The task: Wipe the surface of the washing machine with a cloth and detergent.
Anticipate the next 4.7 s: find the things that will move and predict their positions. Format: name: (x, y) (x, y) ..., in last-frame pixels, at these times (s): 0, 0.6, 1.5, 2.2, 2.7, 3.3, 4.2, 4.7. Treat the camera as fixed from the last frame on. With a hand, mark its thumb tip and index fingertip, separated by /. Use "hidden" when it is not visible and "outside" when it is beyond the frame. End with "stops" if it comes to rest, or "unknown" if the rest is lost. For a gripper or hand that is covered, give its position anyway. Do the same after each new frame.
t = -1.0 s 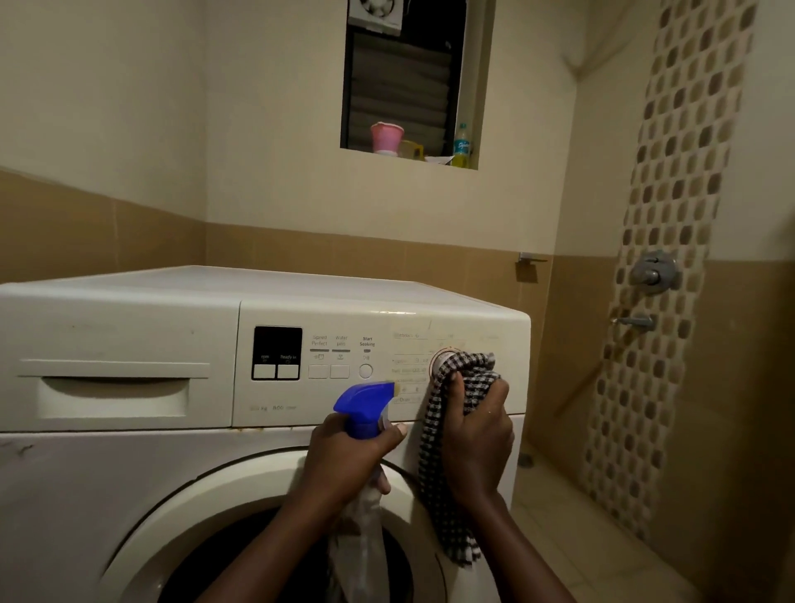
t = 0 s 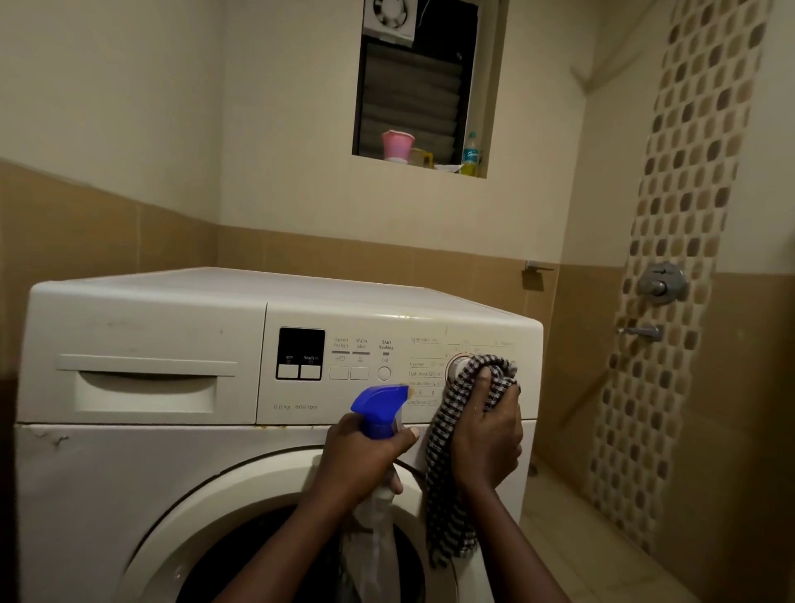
clear spray bottle with blue trigger: (374, 507) (376, 512) (376, 519) (375, 523) (375, 522) (375, 527) (378, 547) (471, 484)
black-and-white checkered cloth: (452, 450) (465, 433) (472, 440) (464, 433) (457, 443) (457, 444) (486, 473) (542, 401)
left hand: (415, 429)/(393, 434) (416, 429)/(393, 433) (418, 429)/(393, 431) (416, 430)/(394, 435) (412, 433)/(393, 439) (411, 435)/(392, 438) (417, 437)/(399, 437) (495, 384)/(490, 381)
right hand: (488, 375)/(495, 386) (452, 359)/(488, 359) (489, 357)/(500, 360) (452, 354)/(491, 347) (446, 365)/(494, 363) (447, 365)/(491, 362) (499, 380)/(499, 382) (554, 315)/(550, 331)

